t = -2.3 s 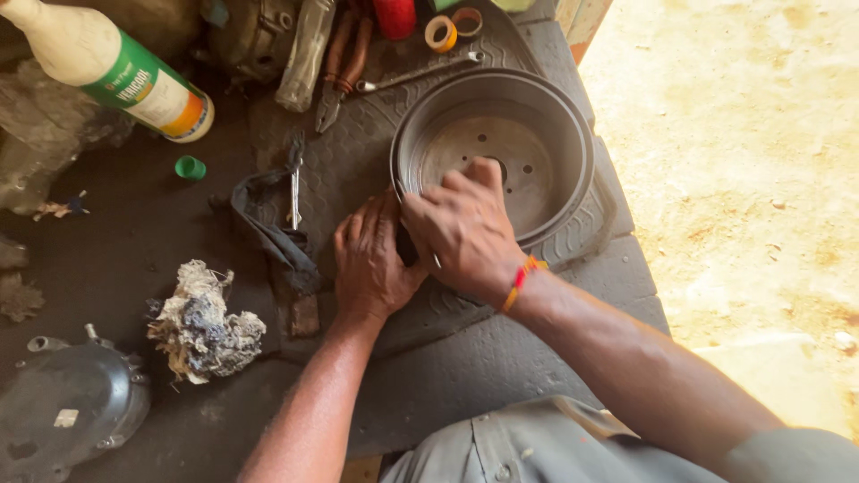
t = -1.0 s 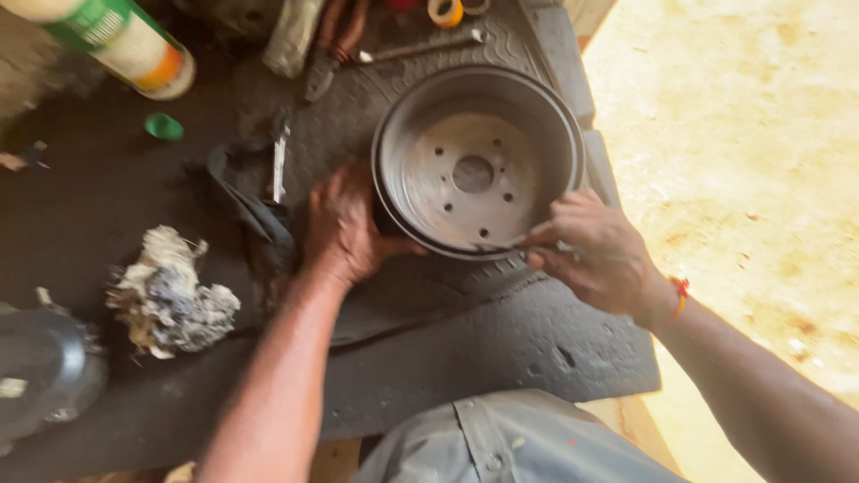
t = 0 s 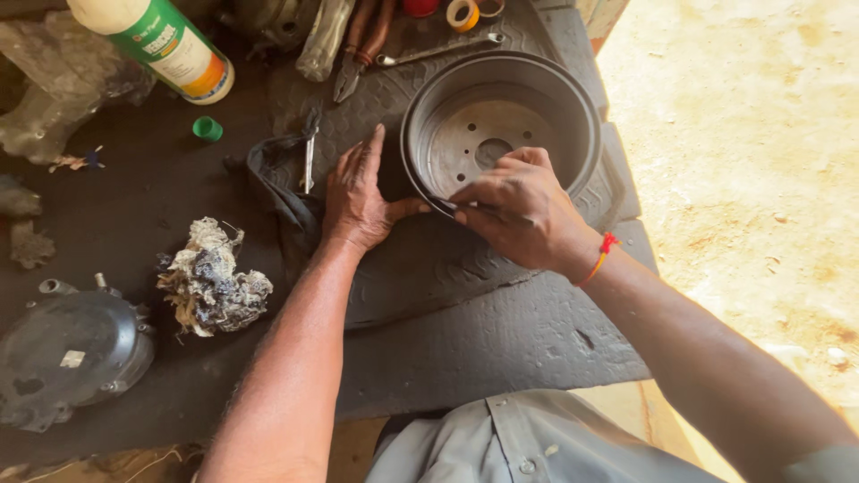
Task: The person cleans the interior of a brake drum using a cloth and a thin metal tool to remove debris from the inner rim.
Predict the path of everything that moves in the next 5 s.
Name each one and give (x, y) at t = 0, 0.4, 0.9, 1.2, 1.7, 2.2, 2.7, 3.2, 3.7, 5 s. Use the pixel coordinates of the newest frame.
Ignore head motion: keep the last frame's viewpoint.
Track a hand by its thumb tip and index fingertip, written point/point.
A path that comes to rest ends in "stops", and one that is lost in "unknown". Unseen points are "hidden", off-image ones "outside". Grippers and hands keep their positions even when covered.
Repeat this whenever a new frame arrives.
thin metal scraping tool: (476, 209) (490, 218) (464, 222) (447, 232) (428, 203) (392, 198) (428, 196) (440, 198) (402, 227) (408, 209)
left hand: (432, 215)/(376, 126) (431, 212)/(377, 124) (426, 209)/(374, 124) (425, 206)/(375, 122) (425, 200)/(377, 125) (414, 188)/(378, 121) (426, 205)/(372, 120) (432, 208)/(376, 120) (400, 185)/(375, 124) (419, 189)/(376, 117)
right hand: (461, 221)/(462, 209) (462, 224)/(461, 214) (429, 208)/(435, 200) (422, 212)/(432, 209) (406, 181)/(420, 182) (394, 180)/(403, 160) (437, 230)/(439, 224) (440, 214)/(444, 206) (397, 194)/(403, 190) (400, 175)/(409, 169)

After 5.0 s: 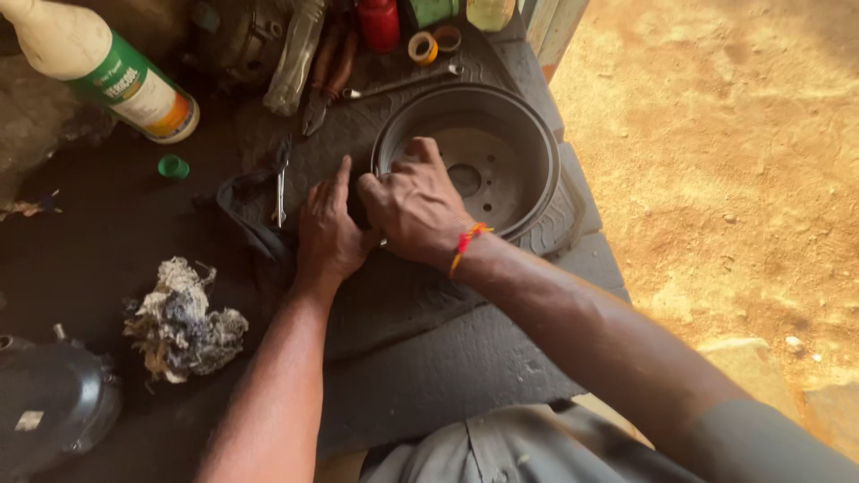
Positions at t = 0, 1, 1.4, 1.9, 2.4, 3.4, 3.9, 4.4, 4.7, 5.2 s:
round metal brake drum: (466, 166) (475, 165) (461, 157) stops
thin metal scraping tool: (381, 239) (550, 169) (535, 109) (529, 241) (470, 226) (457, 223) (425, 207) (408, 200) (406, 219) (392, 245)
left hand: (392, 216)/(343, 150) (361, 163)/(349, 134) (361, 173)/(357, 156) (440, 255)/(355, 174) (439, 253)/(354, 175) (435, 255)/(348, 174) (438, 252)/(351, 176) (437, 252)/(352, 174) (434, 251)/(349, 178) (423, 235)/(359, 177)
right hand: (371, 206)/(380, 200) (543, 152)/(537, 155) (522, 101)/(524, 98) (494, 249)/(497, 235) (437, 240)/(434, 229) (423, 232)/(427, 224) (403, 212)/(408, 207) (379, 199)/(395, 194) (379, 215)/(389, 212) (372, 228)/(366, 205)

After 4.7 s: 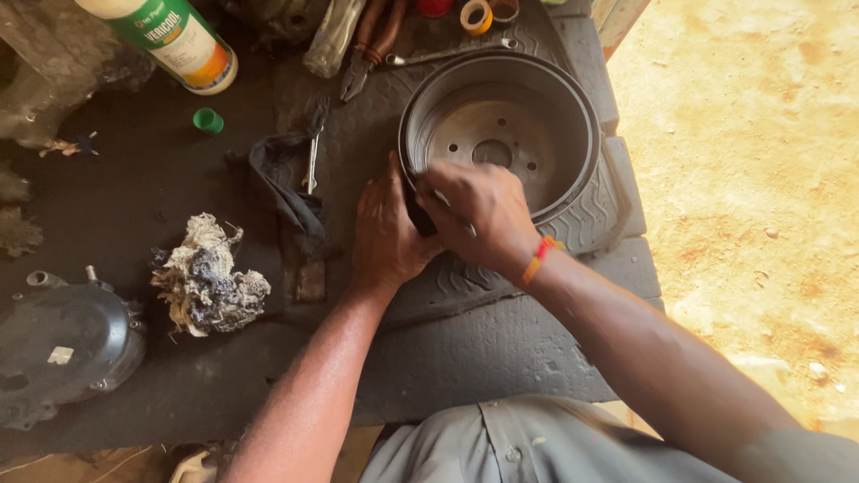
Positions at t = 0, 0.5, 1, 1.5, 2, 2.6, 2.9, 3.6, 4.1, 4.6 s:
thin metal scraping tool: (447, 208) (429, 233) (473, 276) (475, 243) (492, 267) (504, 268) (461, 248) (425, 205) (405, 188) (411, 173)
left hand: (468, 242)/(390, 157) (458, 224)/(400, 157) (468, 246)/(394, 157) (473, 250)/(394, 159) (472, 247)/(396, 156) (473, 243)/(392, 154) stops
right hand: (420, 201)/(430, 198) (411, 213)/(408, 189) (459, 269)/(445, 246) (484, 271)/(478, 258) (473, 265)/(464, 247) (482, 270)/(477, 255) (440, 231)/(434, 215) (399, 185)/(401, 170) (385, 176)/(396, 163) (384, 159)/(403, 153)

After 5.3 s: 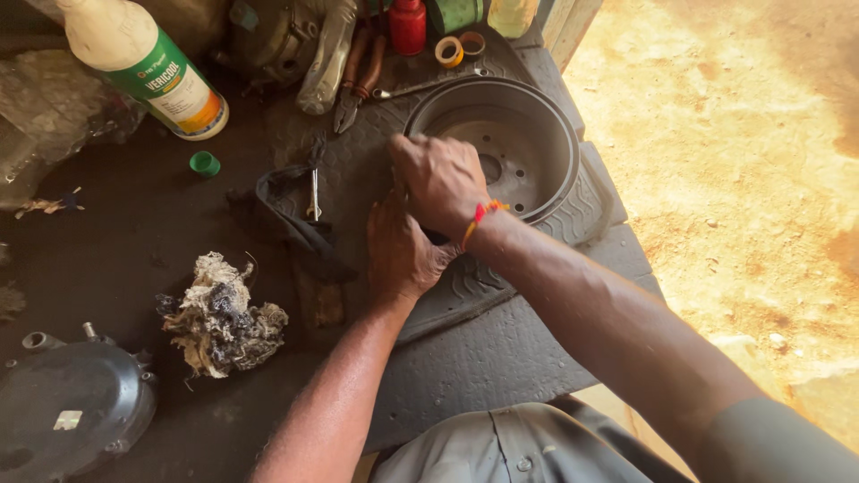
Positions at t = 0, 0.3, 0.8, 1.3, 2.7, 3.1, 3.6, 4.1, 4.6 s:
round metal brake drum: (490, 156) (491, 156) (488, 158) (466, 164) stops
thin metal scraping tool: (457, 220) (473, 236) (546, 148) (539, 104) (467, 201) (452, 185) (442, 165) (434, 172) (437, 177)
left hand: (473, 240)/(402, 168) (466, 236)/(399, 173) (390, 94)/(386, 92) (397, 159)/(379, 149) (463, 250)/(378, 167) stops
right hand: (395, 172)/(403, 156) (447, 234)/(451, 223) (531, 132)/(534, 127) (516, 91)/(526, 88) (444, 207)/(444, 190) (426, 187)/(431, 178) (418, 175)/(420, 167) stops

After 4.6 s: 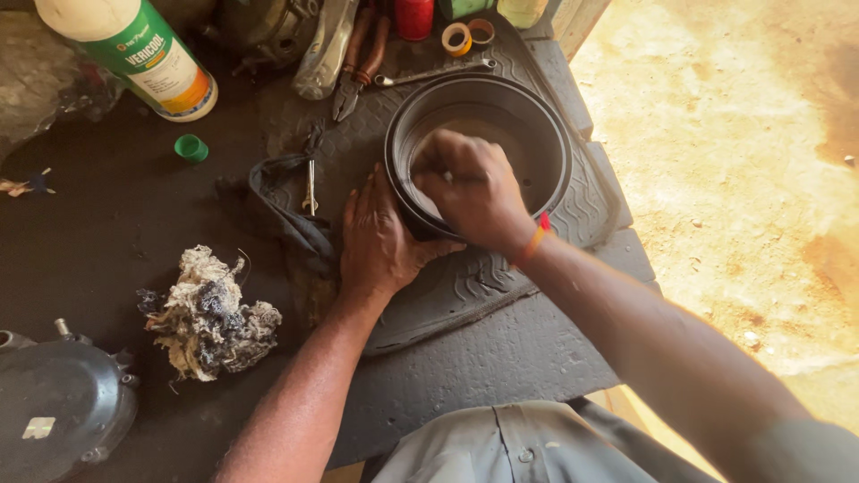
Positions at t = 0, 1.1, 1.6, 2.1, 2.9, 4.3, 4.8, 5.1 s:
thin metal scraping tool: (446, 177) (432, 210) (418, 222) (399, 199) (390, 222) (403, 213) (383, 164) (413, 80)
left hand: (467, 252)/(379, 160) (455, 235)/(375, 162) (444, 233)/(388, 166) (459, 250)/(392, 169) (452, 243)/(397, 175) (451, 249)/(385, 167) (465, 251)/(376, 164) (469, 251)/(378, 158)
right hand: (422, 178)/(423, 168) (404, 206)/(408, 198) (395, 203)/(397, 179) (383, 186)/(388, 153) (385, 203)/(382, 175) (392, 210)/(380, 164) (382, 161)/(380, 126) (430, 98)/(414, 71)

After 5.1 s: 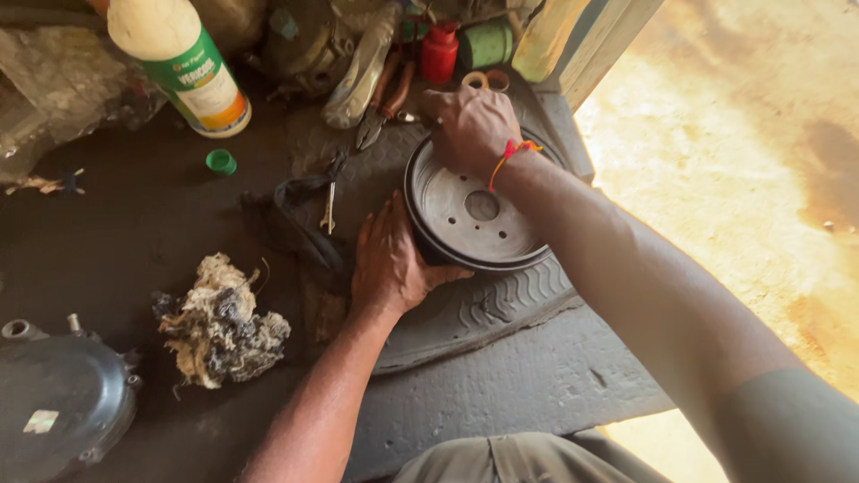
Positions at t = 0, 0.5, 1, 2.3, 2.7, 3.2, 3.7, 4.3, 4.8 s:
round metal brake drum: (483, 195) (489, 194) (488, 190) (492, 185) (494, 188) (494, 188) (495, 184) (491, 189) (513, 166)
thin metal scraping tool: (432, 121) (590, 172) hidden hidden (479, 102) (539, 145) (599, 187) hidden hidden
left hand: (474, 277)/(395, 187) (474, 278)/(397, 187) (468, 275)/(395, 190) (476, 271)/(400, 186) (481, 272)/(404, 185) (479, 271)/(407, 184) (477, 269)/(408, 183) (412, 164)/(382, 164) (417, 110)/(406, 91)
right hand: (446, 137)/(433, 113) (581, 165)/(585, 171) (426, 228)/(427, 224) (440, 217)/(450, 214) (481, 100)/(483, 93) (583, 151)/(587, 156) (593, 172)/(597, 180) (620, 131)/(593, 139) (671, 126)/(621, 133)

